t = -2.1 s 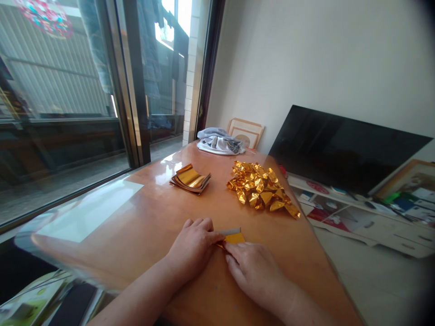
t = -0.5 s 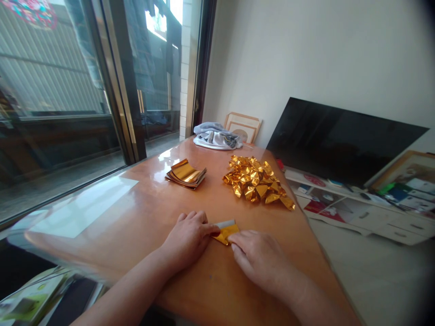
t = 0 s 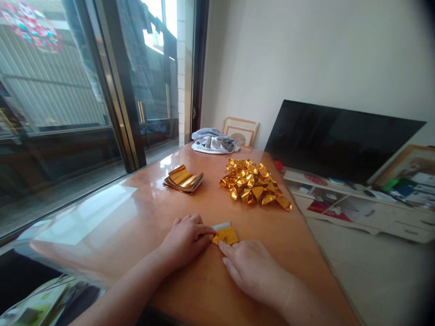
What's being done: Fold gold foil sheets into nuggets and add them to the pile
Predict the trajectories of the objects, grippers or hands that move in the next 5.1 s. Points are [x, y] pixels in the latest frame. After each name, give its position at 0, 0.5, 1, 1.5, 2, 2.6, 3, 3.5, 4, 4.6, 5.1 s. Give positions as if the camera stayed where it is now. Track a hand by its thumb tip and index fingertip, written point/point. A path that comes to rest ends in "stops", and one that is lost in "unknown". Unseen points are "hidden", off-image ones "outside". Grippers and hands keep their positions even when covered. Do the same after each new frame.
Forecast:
left hand: [210, 236]/[217, 236] [206, 234]/[214, 235] [209, 239]/[210, 233] [200, 236]/[210, 234] [196, 230]/[205, 231] [217, 245]/[216, 244] [220, 240]/[217, 243] [224, 243]/[218, 243] [222, 239]/[218, 246] stops
right hand: [226, 258]/[220, 251] [225, 259]/[219, 249] [224, 257]/[217, 249] [224, 257]/[217, 251] [226, 256]/[222, 256] [240, 230]/[237, 238] [242, 237]/[233, 229] [243, 240]/[232, 235] [235, 241]/[229, 243] [233, 237]/[230, 239] [228, 234]/[232, 235]

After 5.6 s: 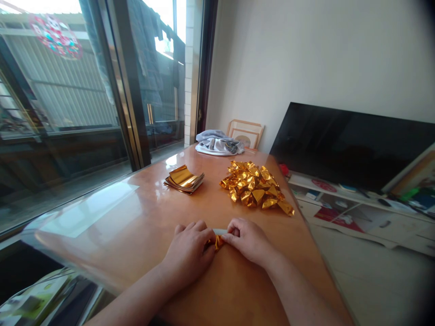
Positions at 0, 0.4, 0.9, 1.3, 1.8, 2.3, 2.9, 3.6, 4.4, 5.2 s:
left hand: [212, 245]/[214, 247] [213, 246]/[221, 247] [214, 246]/[221, 246] [213, 246]/[223, 243] [210, 247]/[223, 241] [210, 247]/[223, 241] [212, 248]/[222, 244] [214, 248]/[223, 243] [214, 248]/[221, 240] [215, 246]/[220, 241]
right hand: [225, 238]/[231, 237] [225, 237]/[231, 237] [229, 236]/[231, 238] [230, 236]/[232, 238] [235, 232]/[236, 233] [231, 240]/[225, 243] [233, 257]/[221, 256] [229, 265]/[217, 253] [231, 267]/[217, 259] [227, 241]/[236, 243]

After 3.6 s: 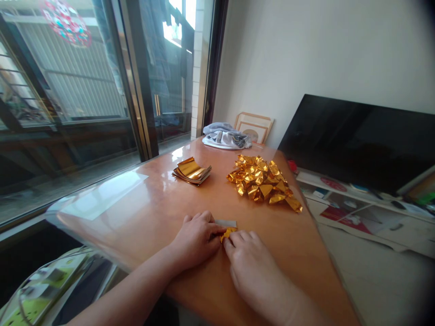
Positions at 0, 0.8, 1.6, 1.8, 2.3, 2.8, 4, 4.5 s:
left hand: [220, 238]/[229, 234] [220, 238]/[227, 232] [221, 236]/[226, 232] [220, 236]/[225, 232] [220, 232]/[227, 232] [215, 232]/[221, 220] [215, 231]/[216, 229] [219, 232]/[219, 226]
right hand: [234, 254]/[223, 243] [236, 257]/[223, 249] [233, 232]/[241, 235] [238, 227]/[245, 231] [237, 225]/[238, 221] [236, 228]/[233, 227] [231, 228]/[233, 229] [232, 228]/[232, 226]

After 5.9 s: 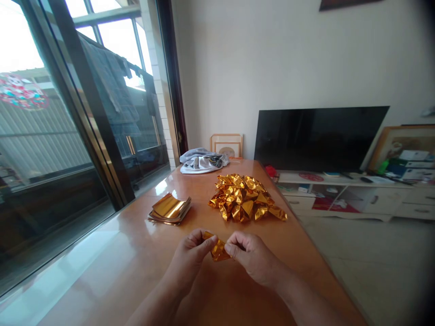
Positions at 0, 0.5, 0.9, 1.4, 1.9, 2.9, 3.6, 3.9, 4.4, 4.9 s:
gold foil sheet: [218, 248] [216, 248] [215, 247] [220, 251] [223, 253] [227, 256] [231, 264] [231, 265] [232, 264] [230, 261]
left hand: [219, 237]/[218, 246] [210, 230]/[216, 244] [209, 230]/[213, 244] [214, 233]/[213, 251] [214, 232]/[220, 249] [218, 241]/[218, 244] [224, 247]/[221, 252] [222, 247]/[221, 252] [225, 247]/[221, 250] [226, 248]/[224, 252]
right hand: [227, 246]/[232, 255] [227, 246]/[232, 256] [227, 250]/[227, 255] [230, 241]/[228, 245] [226, 246]/[230, 255] stops

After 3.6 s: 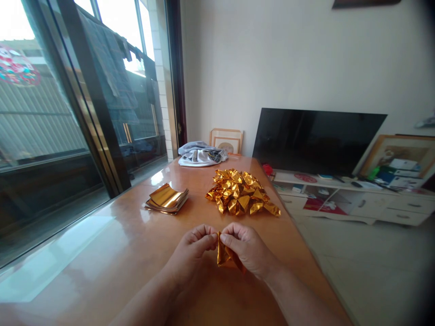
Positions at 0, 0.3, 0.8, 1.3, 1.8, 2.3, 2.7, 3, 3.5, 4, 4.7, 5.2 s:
gold foil sheet: [225, 253] [225, 254] [225, 253] [224, 250] [222, 250] [222, 248] [220, 248] [220, 248] [216, 240] [214, 237] [217, 239] [214, 240]
left hand: [219, 237]/[216, 241] [218, 237]/[216, 241] [220, 237]/[216, 239] [221, 238]/[219, 241] [219, 233]/[216, 244] [218, 230]/[216, 247] [219, 233]/[216, 246] [218, 231]/[215, 245] [208, 225]/[210, 236] [199, 221]/[203, 224] [217, 233]/[216, 242] [217, 231]/[214, 239]
right hand: [221, 236]/[223, 242] [221, 237]/[222, 243] [221, 236]/[222, 242] [222, 237]/[221, 244] [220, 241]/[221, 247] [220, 239]/[222, 248] [219, 240]/[223, 250] [220, 239]/[222, 250] [222, 236]/[223, 247] [227, 234]/[230, 247] [226, 236]/[226, 242] [227, 232]/[227, 234]

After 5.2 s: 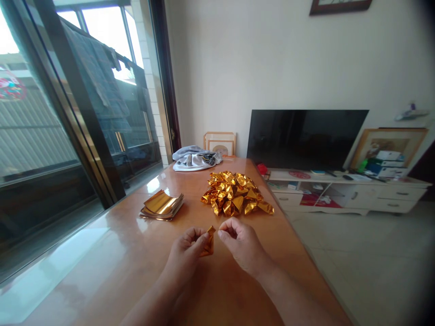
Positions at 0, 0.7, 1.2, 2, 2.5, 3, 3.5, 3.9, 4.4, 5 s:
gold foil sheet: [209, 243] [210, 244] [212, 247] [212, 250] [211, 244] [211, 242] [213, 242] [213, 245] [214, 245] [215, 237]
left hand: [211, 234]/[209, 242] [212, 236]/[209, 244] [216, 237]/[213, 246] [217, 239]/[215, 250] [213, 236]/[211, 245] [215, 240]/[213, 249] [214, 238]/[214, 247] [216, 237]/[214, 246] [216, 236]/[215, 247] [198, 224]/[208, 229]
right hand: [221, 234]/[221, 236] [216, 234]/[216, 236] [215, 233]/[218, 238] [219, 231]/[219, 240] [220, 232]/[220, 237] [219, 232]/[220, 241] [217, 233]/[218, 238] [220, 230]/[222, 233] [218, 230]/[221, 239] [225, 222]/[228, 232]

